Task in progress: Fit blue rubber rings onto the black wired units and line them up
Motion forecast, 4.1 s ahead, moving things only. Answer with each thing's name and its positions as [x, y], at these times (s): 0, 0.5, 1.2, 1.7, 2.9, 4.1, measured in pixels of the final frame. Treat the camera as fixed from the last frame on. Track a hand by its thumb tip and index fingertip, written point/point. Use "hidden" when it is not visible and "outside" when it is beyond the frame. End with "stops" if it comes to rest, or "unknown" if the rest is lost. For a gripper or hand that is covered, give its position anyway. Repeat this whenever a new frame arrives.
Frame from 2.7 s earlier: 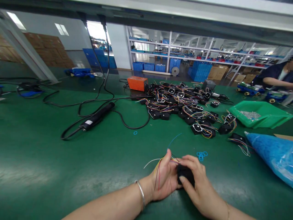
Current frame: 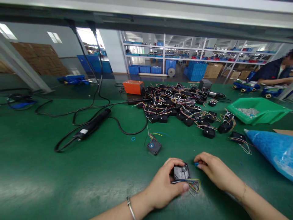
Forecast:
black wired unit: [181, 173] [181, 172] [180, 171] [180, 170] [180, 171] [137, 143]
black wired unit: [209, 133] [209, 133] [209, 133] [209, 133] [209, 133] [181, 162]
blue rubber ring: hidden [196, 162] [199, 156] [198, 161] hidden [139, 139]
left hand: [187, 188]/[184, 167] [187, 182]/[183, 166] [186, 181]/[181, 165] [186, 181]/[181, 163] [186, 172]/[183, 165] [179, 162]/[178, 156]
right hand: [199, 165]/[195, 165] [198, 161]/[195, 162] [201, 156]/[197, 155] [197, 160]/[196, 163] [184, 170]/[182, 165] [190, 170]/[188, 160]

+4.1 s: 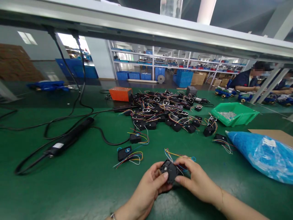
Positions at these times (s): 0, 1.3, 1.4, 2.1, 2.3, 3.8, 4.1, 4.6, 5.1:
black wired unit: [170, 172] [175, 184] [175, 184] [177, 190] [175, 190] [131, 159] stops
black wired unit: hidden hidden hidden hidden hidden [179, 149] [165, 181] [170, 175] [171, 182]
blue rubber ring: hidden [176, 179] [175, 179] [174, 182] hidden [133, 156] stops
left hand: [167, 172]/[167, 165] [177, 186]/[172, 173] [177, 187]/[173, 174] [177, 186]/[177, 175] [175, 182]/[176, 175] [145, 173]/[151, 157] [168, 185]/[165, 169] [169, 181]/[168, 164] [172, 187]/[170, 169]
right hand: [179, 178]/[176, 168] [180, 177]/[177, 179] [179, 178]/[177, 180] [176, 180]/[175, 164] [177, 179]/[177, 162] [179, 153]/[180, 142] [171, 192]/[169, 170] [190, 165]/[188, 166] [195, 162]/[190, 162]

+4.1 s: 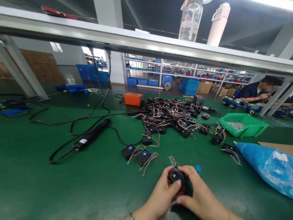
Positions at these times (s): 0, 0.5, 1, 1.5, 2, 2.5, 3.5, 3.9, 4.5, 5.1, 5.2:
black wired unit: [177, 180] [181, 175] [182, 181] [184, 183] [184, 184] [185, 186] [155, 158] stops
black wired unit: hidden hidden hidden hidden hidden hidden [184, 133] [173, 179] [178, 178] [178, 182] [178, 182]
blue rubber ring: hidden [197, 166] [198, 166] [185, 179] [183, 177] [183, 178] [161, 160] [154, 154] stops
left hand: [181, 181]/[177, 169] [183, 177]/[179, 165] [186, 183]/[182, 169] [189, 187]/[186, 173] [187, 182]/[187, 173] [188, 182]/[187, 175] [154, 152]/[156, 147] [176, 174]/[173, 163] [183, 187]/[180, 172] [186, 190]/[183, 176] [185, 189]/[183, 176]
right hand: [184, 189]/[181, 169] [200, 168]/[198, 169] [204, 166]/[199, 166] [190, 178]/[188, 180] [188, 176]/[186, 175] [187, 173]/[185, 167] [183, 136]/[186, 131] [178, 186]/[179, 171] [200, 164]/[199, 166] [185, 177]/[184, 182] [183, 179]/[181, 182]

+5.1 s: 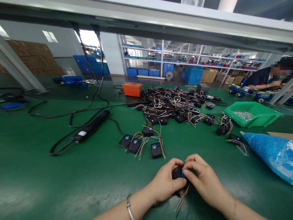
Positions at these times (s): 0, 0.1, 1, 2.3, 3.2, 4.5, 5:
black wired unit: [156, 150] [156, 150] [156, 150] [156, 150] [149, 135] [149, 138] [149, 138]
black wired unit: [180, 175] [179, 176] [183, 177] [172, 165] [154, 148] stops
black wired unit: [235, 139] [235, 139] [235, 139] [235, 139] [234, 137] [186, 171] [184, 172]
blue rubber ring: [154, 147] [154, 147] [154, 147] [154, 147] [149, 134] stops
blue rubber ring: [184, 174] [183, 174] [185, 171] [173, 162] hidden [155, 147] [155, 147]
blue rubber ring: hidden hidden hidden hidden hidden [199, 158] [189, 177]
left hand: [188, 184]/[185, 169] [187, 184]/[185, 169] [189, 175]/[190, 168] [174, 169]/[177, 157] [152, 141]/[153, 139] [189, 180]/[184, 165] [190, 190]/[186, 169]
right hand: [187, 171]/[186, 175] [185, 173]/[183, 176] [188, 171]/[183, 167] [201, 158]/[200, 160] [229, 138]/[235, 130] [200, 158]/[202, 164] [192, 173]/[192, 178]

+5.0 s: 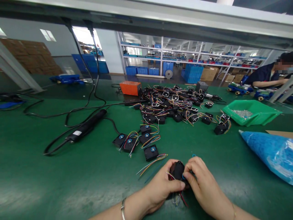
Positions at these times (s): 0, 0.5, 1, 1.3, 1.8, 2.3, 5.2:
black wired unit: [178, 174] [177, 173] [174, 170] [165, 165] [160, 163] [127, 152] [127, 152]
black wired unit: [220, 129] [220, 129] [220, 129] [220, 129] [216, 131] [181, 176] hidden
blue rubber ring: [184, 178] [181, 175] [177, 174] [169, 168] [164, 163] [130, 150] [130, 150]
left hand: [184, 191]/[182, 169] [186, 179]/[180, 167] [185, 182]/[179, 162] [167, 163]/[168, 154] [182, 204]/[185, 186] [183, 188]/[179, 163] unknown
right hand: [188, 173]/[187, 178] [184, 172]/[181, 168] [184, 175]/[181, 162] [209, 142]/[206, 136] [214, 131]/[212, 128] [188, 165]/[186, 170] [191, 134]/[191, 125]

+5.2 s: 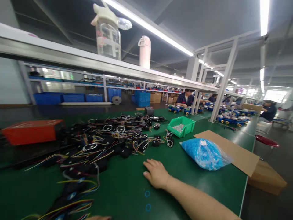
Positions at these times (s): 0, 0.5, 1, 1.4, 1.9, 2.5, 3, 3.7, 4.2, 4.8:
black wired unit: hidden [149, 158] [151, 161] outside outside outside outside outside outside outside
black wired unit: [170, 144] [170, 144] [170, 144] [170, 144] [170, 144] [170, 144] [170, 144] [170, 144] [173, 149] outside
blue rubber ring: [147, 194] [147, 194] [147, 194] [149, 196] [152, 200] outside outside outside outside outside
right hand: [146, 175]/[144, 164] [150, 162]/[148, 155] [147, 165]/[150, 157] outside [154, 204]/[153, 204] outside outside [147, 205]/[143, 199] [173, 151]/[177, 147] outside

